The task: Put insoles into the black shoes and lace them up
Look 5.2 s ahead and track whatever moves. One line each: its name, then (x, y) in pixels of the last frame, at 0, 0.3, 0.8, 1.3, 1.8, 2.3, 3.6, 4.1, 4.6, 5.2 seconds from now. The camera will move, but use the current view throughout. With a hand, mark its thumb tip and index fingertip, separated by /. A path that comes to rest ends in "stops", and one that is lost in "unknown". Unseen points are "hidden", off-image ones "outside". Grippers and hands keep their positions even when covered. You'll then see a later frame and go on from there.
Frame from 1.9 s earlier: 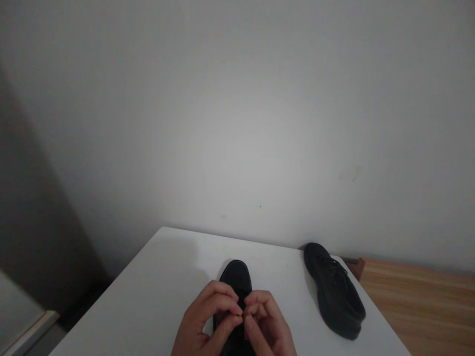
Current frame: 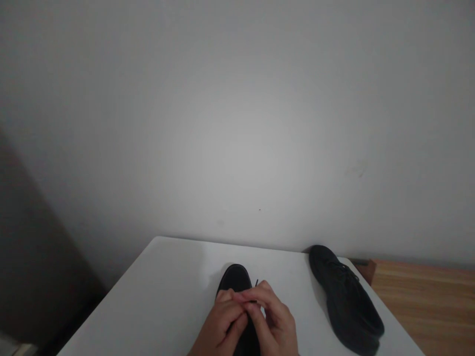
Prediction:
left hand: (251, 312)/(259, 317) (255, 335)/(260, 340) (242, 314)/(245, 344) (245, 319)/(252, 340) (244, 323)/(253, 318) (244, 318)/(250, 319) (231, 327)/(246, 335) (239, 325)/(250, 329) (240, 323)/(251, 328) (244, 343)/(246, 311)
right hand: (250, 301)/(241, 297) (251, 304)/(241, 296) (252, 306)/(243, 304) (255, 300)/(244, 299) (248, 299)/(238, 296) (248, 317)/(239, 296) (256, 292)/(255, 302) (253, 299)/(249, 300) (250, 316)/(244, 321) (243, 326)/(234, 338)

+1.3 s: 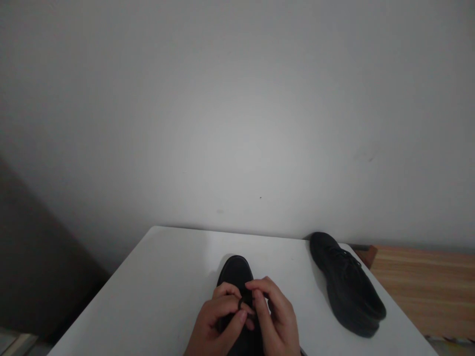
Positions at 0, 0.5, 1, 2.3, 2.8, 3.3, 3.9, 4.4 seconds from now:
left hand: (247, 310)/(254, 329) (246, 315)/(255, 309) (245, 311)/(251, 310) (232, 317)/(248, 325) (240, 316)/(252, 321) (242, 314)/(253, 319) (246, 336)/(247, 303) (246, 312)/(253, 314)
right hand: (256, 292)/(245, 290) (249, 290)/(238, 286) (250, 307)/(240, 287) (257, 281)/(257, 291) (255, 289)/(250, 289) (252, 307)/(246, 312) (244, 317)/(235, 330) (254, 296)/(246, 293)

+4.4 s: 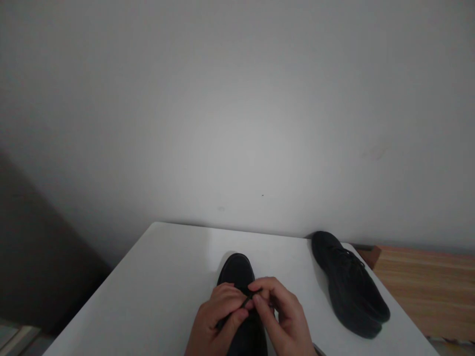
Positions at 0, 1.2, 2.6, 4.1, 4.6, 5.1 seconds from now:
left hand: (247, 313)/(255, 314) (247, 314)/(245, 328) (242, 319)/(241, 324) (239, 314)/(247, 335) (240, 311)/(249, 323) (234, 313)/(249, 328)
right hand: (256, 296)/(247, 292) (250, 314)/(241, 319) (257, 327)/(261, 341) (250, 306)/(242, 313) (250, 305)/(245, 312) (252, 310)/(249, 315)

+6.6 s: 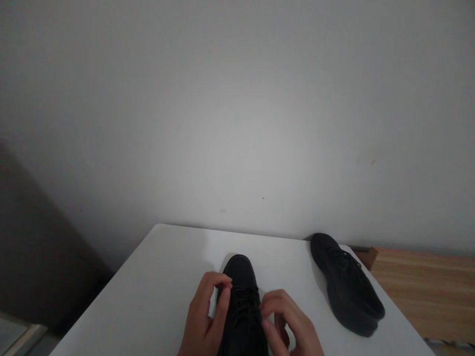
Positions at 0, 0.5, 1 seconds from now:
black lace-up shoe: (242, 311) (283, 293) (313, 281)
left hand: (225, 290)/(231, 288) (228, 288)/(233, 290) (236, 295)/(241, 301)

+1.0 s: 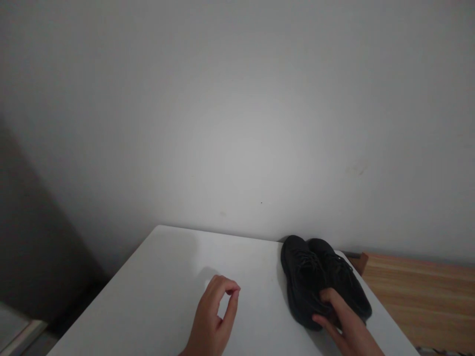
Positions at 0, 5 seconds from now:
black lace-up shoe: (307, 283) (302, 274)
right hand: (317, 313)/(319, 306) (247, 293)/(241, 274)

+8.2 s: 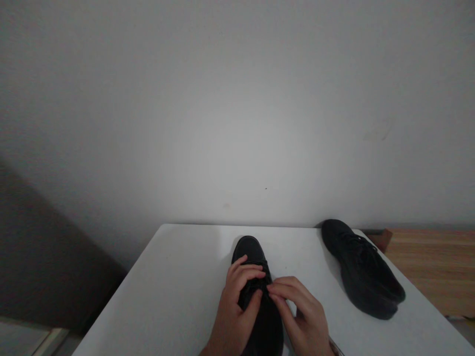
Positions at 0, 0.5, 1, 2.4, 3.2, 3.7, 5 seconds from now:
left hand: (257, 290)/(264, 278) (255, 291)/(262, 282) (256, 289)/(262, 287) (257, 290)/(263, 288) (256, 287)/(267, 288) (253, 294)/(260, 299) (212, 269)/(224, 297)
right hand: (274, 293)/(267, 295) (277, 297)/(268, 299) (280, 300)/(272, 301) (276, 291)/(267, 283) (275, 291)/(264, 284) (274, 289)/(267, 292) (311, 287)/(303, 293)

